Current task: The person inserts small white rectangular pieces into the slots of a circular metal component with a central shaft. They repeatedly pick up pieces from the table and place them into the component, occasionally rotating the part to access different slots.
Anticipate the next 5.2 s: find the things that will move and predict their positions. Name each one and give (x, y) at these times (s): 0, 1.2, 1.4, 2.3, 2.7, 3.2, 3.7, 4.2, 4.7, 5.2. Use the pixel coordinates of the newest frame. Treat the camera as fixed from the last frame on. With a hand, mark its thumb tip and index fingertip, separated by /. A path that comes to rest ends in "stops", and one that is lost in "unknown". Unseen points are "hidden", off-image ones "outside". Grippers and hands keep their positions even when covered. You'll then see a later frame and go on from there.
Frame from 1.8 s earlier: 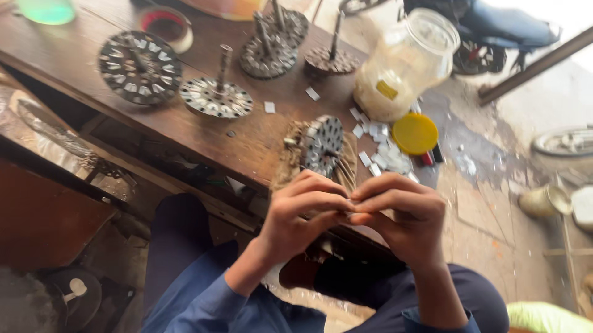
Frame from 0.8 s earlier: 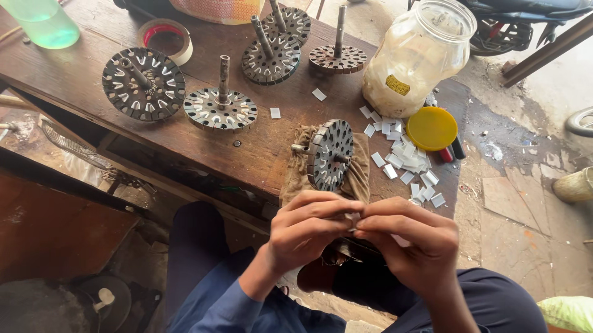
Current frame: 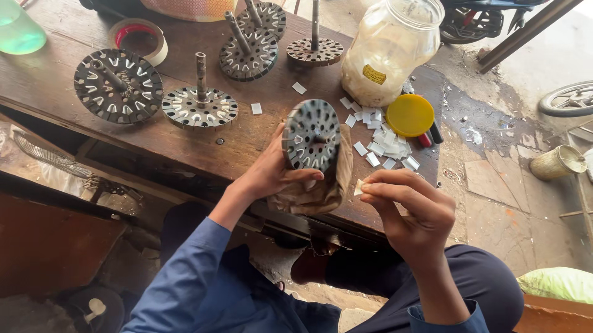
slotted metal stator disc with shaft: (311, 137) (309, 142) (312, 143) (306, 142) (300, 144) (342, 152) (357, 150) (355, 153) (334, 154) (331, 150)
small white rectangular piece: (359, 188) (297, 145) hidden hidden hidden hidden hidden hidden hidden hidden
left hand: (321, 182)/(318, 139) (316, 188)/(311, 134) (316, 187)/(310, 131) (314, 185)/(306, 131) (309, 177)/(308, 146) (337, 190)/(336, 152) (339, 167)/(347, 152) (338, 174)/(347, 150) (326, 184)/(329, 148) (323, 184)/(326, 147)
right hand: (363, 194)/(369, 188) (306, 143)/(300, 137) (305, 140)/(300, 131) (309, 155)/(325, 143) (262, 168)/(292, 145) (340, 171)/(376, 158) (349, 175)/(383, 172) (341, 179)/(390, 173) (310, 182)/(368, 156) (301, 182)/(327, 153)

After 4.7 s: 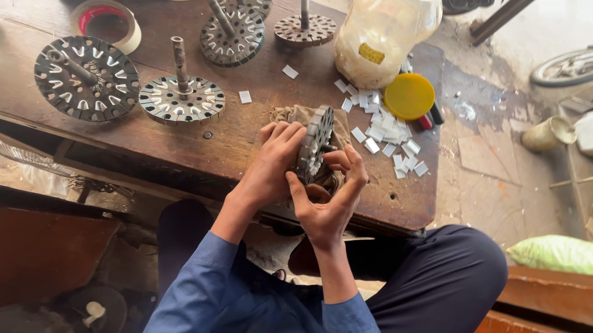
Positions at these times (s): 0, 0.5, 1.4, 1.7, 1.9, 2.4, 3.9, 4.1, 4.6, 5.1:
slotted metal stator disc with shaft: (317, 143) (312, 139) (291, 119) (267, 103) (272, 105) (267, 99) (283, 97) (306, 112) (307, 115) (302, 106)
left hand: (310, 175)/(311, 136) (307, 174)/(308, 136) (310, 175)/(301, 128) (295, 150)/(280, 115) (298, 153)/(281, 115) (292, 142)/(276, 108) (314, 151)/(301, 104) (325, 170)/(314, 110) (329, 171)/(315, 124) (367, 127)/(375, 108)
right hand: (292, 174)/(352, 145) (282, 175)/(308, 144) (339, 180)/(349, 161) (365, 190)/(365, 161) (334, 184)/(340, 167) (312, 168)/(318, 171) (285, 185)/(299, 152) (388, 173)/(386, 176) (370, 130)/(376, 129) (384, 132)/(388, 123)

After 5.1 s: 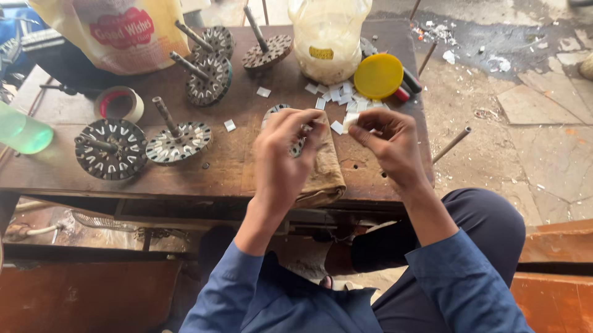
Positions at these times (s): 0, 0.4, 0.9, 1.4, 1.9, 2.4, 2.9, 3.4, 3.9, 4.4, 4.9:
slotted metal stator disc with shaft: (284, 130) (284, 130) (284, 130) (284, 130) (284, 130) (284, 130) (284, 130) (284, 130) (285, 137) (290, 131) (296, 146)
small white rectangular piece: (351, 120) (357, 121) (355, 116) (356, 113) (354, 118) (340, 125) (347, 131) (353, 139) (357, 117) (356, 116) (306, 145)
small white rectangular piece: hidden (352, 132) (341, 122) (344, 122) (344, 137) (333, 140) (300, 147) (266, 154) hidden hidden hidden
left hand: (318, 132)/(317, 116) (348, 128)/(349, 120) (337, 110)/(346, 106) (353, 131)/(351, 112) (348, 125)/(352, 116) (331, 129)/(330, 127) (337, 147)/(338, 138) (259, 141)/(268, 138) (274, 120)/(262, 141) (278, 114)/(274, 137) (249, 136)/(279, 157)
right hand: (350, 130)/(352, 121) (362, 127)/(357, 124) (357, 130)/(359, 114) (360, 123)/(362, 114) (358, 136)/(357, 122) (346, 142)/(344, 129) (355, 135)/(355, 134) (359, 148)/(360, 144) (362, 124)/(364, 119) (358, 124)/(359, 119) (312, 149)/(310, 144)

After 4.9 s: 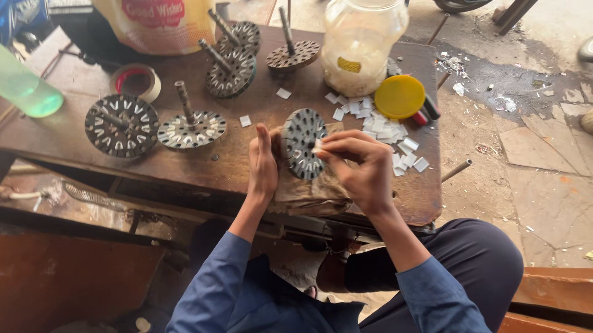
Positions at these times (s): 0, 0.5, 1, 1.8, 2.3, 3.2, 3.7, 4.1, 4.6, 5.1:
slotted metal stator disc with shaft: (305, 143) (305, 147) (300, 143) (301, 142) (300, 141) (289, 144) (284, 154) stops
small white rectangular piece: (318, 145) (304, 146) (294, 151) (298, 146) (295, 147) hidden hidden hidden hidden hidden
small white rectangular piece: hidden hidden hidden hidden hidden hidden (264, 177) (275, 165) (275, 171) (290, 180)
left hand: (259, 124)/(285, 150) (310, 164)/(302, 150) (306, 166)/(295, 145) (311, 164)/(289, 136) (311, 164)/(290, 136) (316, 166)/(291, 139) (257, 160)/(259, 135) (273, 174)/(262, 159) (270, 174)/(261, 157) (284, 182)/(280, 162)
right hand: (322, 150)/(323, 145) (307, 145)/(306, 140) (296, 155)/(295, 149) (310, 151)/(311, 142) (303, 156)/(309, 131) (273, 196)/(301, 142) (303, 181)/(328, 148) (327, 167)/(327, 174) (339, 172)/(340, 168) (352, 170)/(342, 165)

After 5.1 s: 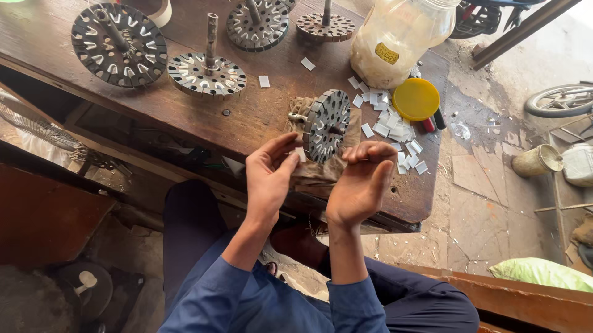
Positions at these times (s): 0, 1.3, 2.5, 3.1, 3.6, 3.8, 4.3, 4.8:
slotted metal stator disc with shaft: (327, 125) (327, 125) (327, 125) (326, 120) (312, 124) (308, 123) (316, 127) (308, 121)
small white rectangular piece: (299, 154) (291, 147) (309, 176) (347, 73) (261, 79) (268, 83) stops
left hand: (296, 155)/(296, 133) (286, 149)/(275, 124) (302, 172)/(292, 147) (340, 143)/(321, 120) (328, 146)/(314, 118) (330, 149)/(312, 116) (348, 164)/(319, 122) (341, 151)/(304, 91)
right hand: (385, 164)/(371, 155) (357, 165)/(351, 154) (318, 181)/(315, 172) (357, 74)/(356, 70) (271, 83)/(267, 75) (296, 68)/(290, 55) (380, 142)/(376, 121) (374, 113)/(370, 106)

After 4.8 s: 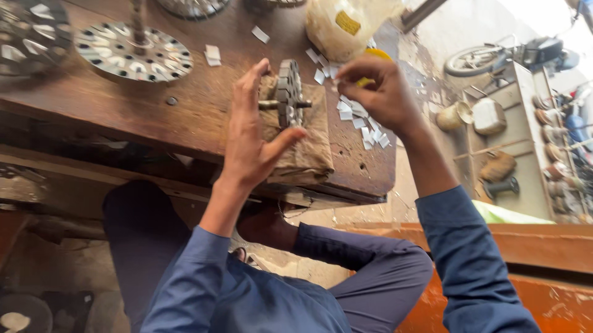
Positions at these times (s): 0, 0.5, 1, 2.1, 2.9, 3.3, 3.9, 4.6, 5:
slotted metal stator disc with shaft: (290, 94) (290, 94) (290, 94) (286, 104) (287, 108) (286, 109) (286, 106) (282, 111) (282, 109)
small white rectangular piece: (335, 81) (294, 98) (274, 98) (296, 113) (293, 109) (295, 113) (297, 111) (296, 113) (295, 116)
left hand: (312, 133)/(264, 64) (292, 107)/(280, 90) (271, 105)/(268, 92) (302, 150)/(288, 85) (306, 150)/(290, 101) (304, 151)/(292, 96) (310, 150)/(289, 90) (305, 152)/(282, 88) (304, 156)/(282, 89)
right hand: (338, 87)/(334, 80) (299, 104)/(306, 89) (290, 109)/(277, 104) (299, 119)/(300, 113) (294, 114)/(292, 104) (296, 117)/(299, 109) (300, 114)/(300, 108) (306, 116)/(308, 109) (299, 117)/(306, 113)

